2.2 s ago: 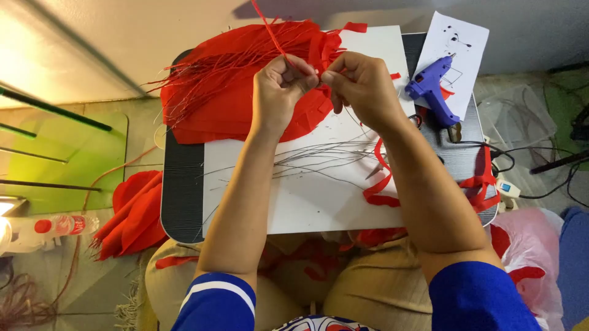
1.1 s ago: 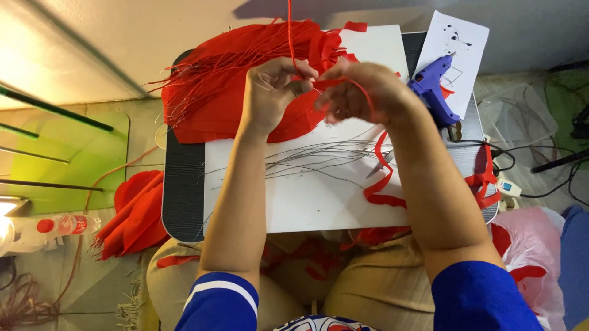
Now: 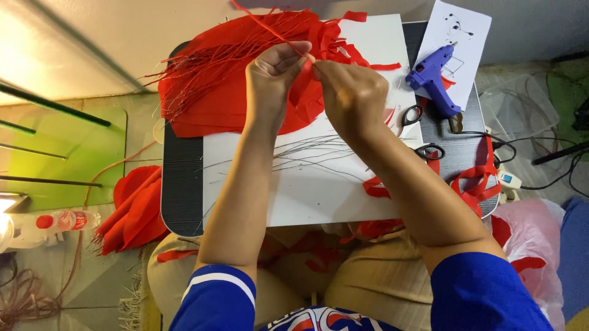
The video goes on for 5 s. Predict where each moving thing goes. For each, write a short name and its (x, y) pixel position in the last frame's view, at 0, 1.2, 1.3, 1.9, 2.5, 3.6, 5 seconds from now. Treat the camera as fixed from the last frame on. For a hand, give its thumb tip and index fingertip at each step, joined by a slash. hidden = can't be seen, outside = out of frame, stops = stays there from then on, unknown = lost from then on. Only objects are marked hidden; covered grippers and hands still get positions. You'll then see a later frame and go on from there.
wire wrapped in red fabric strip: (296, 49) (301, 58) (301, 58) (293, 53) (294, 52) (282, 57) (280, 51)
left hand: (309, 58)/(308, 46) (315, 64)/(316, 58) (314, 64)/(316, 59) (307, 55)/(311, 54) (297, 58)/(294, 59) (279, 51)/(281, 61) (289, 49)/(295, 49)
right hand: (316, 64)/(318, 68) (314, 72)/(332, 74) (318, 70)/(329, 73) (323, 70)/(325, 75) (315, 76)/(317, 83) (306, 87)/(308, 89) (330, 61)/(330, 80)

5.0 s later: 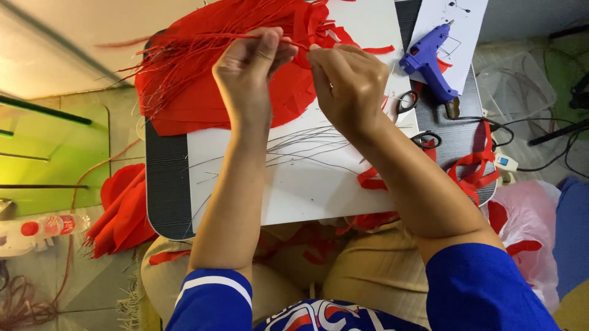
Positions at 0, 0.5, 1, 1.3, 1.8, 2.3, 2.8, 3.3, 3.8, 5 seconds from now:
wire wrapped in red fabric strip: (262, 37) (268, 47) (287, 37) (281, 41) (274, 42) (282, 42) (283, 35) (276, 39) (284, 28) (275, 40)
left hand: (272, 34)/(280, 34) (258, 35)/(286, 31) (303, 45)/(298, 41) (303, 48)/(301, 43) (273, 37)/(279, 24) (297, 44)/(295, 40) (295, 41)/(297, 43) (289, 41)/(289, 37) (294, 42)/(301, 43) (292, 43)/(298, 43)
right hand: (319, 47)/(320, 68) (293, 85)/(300, 86) (317, 44)/(317, 59) (307, 57)/(312, 63) (301, 59)/(303, 67) (302, 56)/(305, 57) (315, 53)/(309, 57) (302, 60)/(300, 60) (314, 48)/(314, 49) (308, 50)/(306, 49)

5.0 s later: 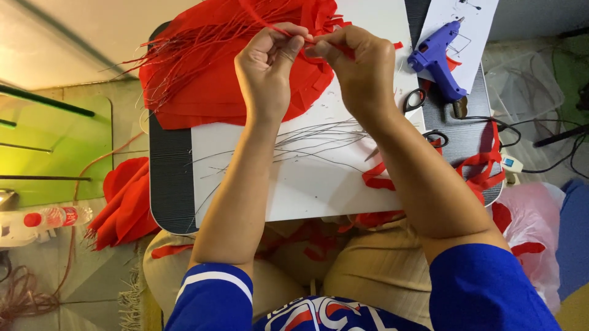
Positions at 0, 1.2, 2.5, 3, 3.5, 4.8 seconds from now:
wire wrapped in red fabric strip: (283, 32) (259, 28) (240, 46) (256, 30) (280, 34) (242, 30)
left hand: (300, 35)/(307, 36) (258, 19)/(274, 18) (131, 25)/(156, 4) (242, 18)/(266, 10) (322, 49)/(316, 45) (263, 26)/(259, 26)
right hand: (317, 43)/(314, 43) (315, 62)/(317, 66) (317, 77)/(321, 78) (319, 59)/(320, 66) (318, 50)/(317, 53) (399, 9)/outside

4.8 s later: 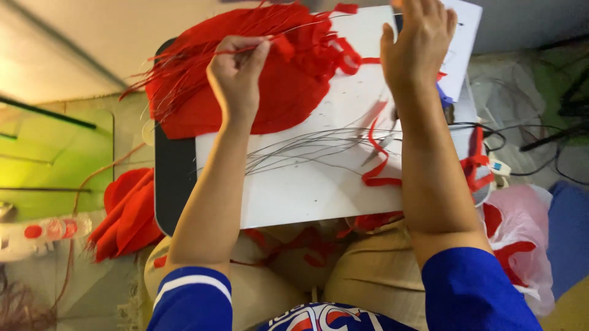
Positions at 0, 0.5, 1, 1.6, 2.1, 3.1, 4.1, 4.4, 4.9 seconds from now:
wire wrapped in red fabric strip: (247, 46) (231, 44) (219, 42) (230, 45) stops
blue hot glue gun: (444, 95) (425, 60) outside (329, 47) (327, 50) (326, 50) (328, 52) (331, 53) (328, 57)
left hand: (265, 43)/(262, 43) (248, 38)/(243, 38) (233, 32)/(227, 32) (248, 34)/(245, 32) (247, 35)/(244, 32) stops
right hand: (388, 27)/(395, 7) (423, 88)/(459, 50) (434, 18)/(442, 11) (315, 71)/(324, 74) (317, 70)/(321, 47) (318, 69)/(331, 68) (321, 67)/(334, 74) (321, 67)/(339, 75) (322, 68)/(345, 75)

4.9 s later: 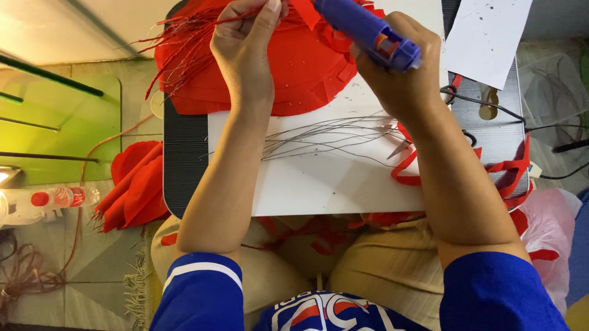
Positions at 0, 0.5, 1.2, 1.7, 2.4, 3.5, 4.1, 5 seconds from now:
wire wrapped in red fabric strip: (255, 14) (255, 15) (258, 15) (255, 14) (258, 14) (289, 36) (300, 42) (301, 46)
blue hot glue gun: (370, 32) (363, 36) (374, 30) (384, 25) (402, 13) (478, 34) stops
left hand: (273, 1)/outside (277, 3)/(272, 1) (281, 5)/(276, 4) (278, 4)/(272, 3) (280, 1)/(276, 0) (318, 30)/(314, 26) (336, 39)/(334, 43) (343, 69)/(341, 71)
right hand: (358, 46)/(387, 56) (357, 49)/(384, 57) (366, 42)/(391, 52) (375, 37)/(394, 47) (412, 7)/(424, 15) (332, 49)/(355, 49) (368, 32)/(377, 39) (343, 86)/(349, 94)

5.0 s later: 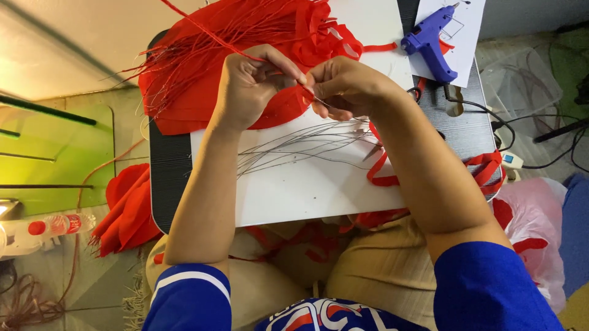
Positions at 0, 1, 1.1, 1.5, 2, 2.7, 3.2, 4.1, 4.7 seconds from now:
wire wrapped in red fabric strip: (262, 61) (250, 46) (248, 45) (255, 45) (264, 46) (269, 44) (257, 32) (253, 48) (258, 41)
left hand: (301, 78)/(297, 80) (269, 50)/(265, 43) (271, 49)/(266, 42) (283, 54)/(282, 52) (278, 47)/(281, 52) (274, 48)/(286, 44) (276, 45)/(282, 20) (282, 51)/(282, 39) (275, 45)/(285, 37)
right hand: (308, 94)/(314, 101) (296, 53)/(284, 61) (294, 58)/(297, 69) (302, 54)/(319, 64) (308, 52)/(323, 59) (298, 69)/(323, 68) (304, 56)/(315, 62) (302, 62)/(314, 72) (305, 62)/(321, 68)

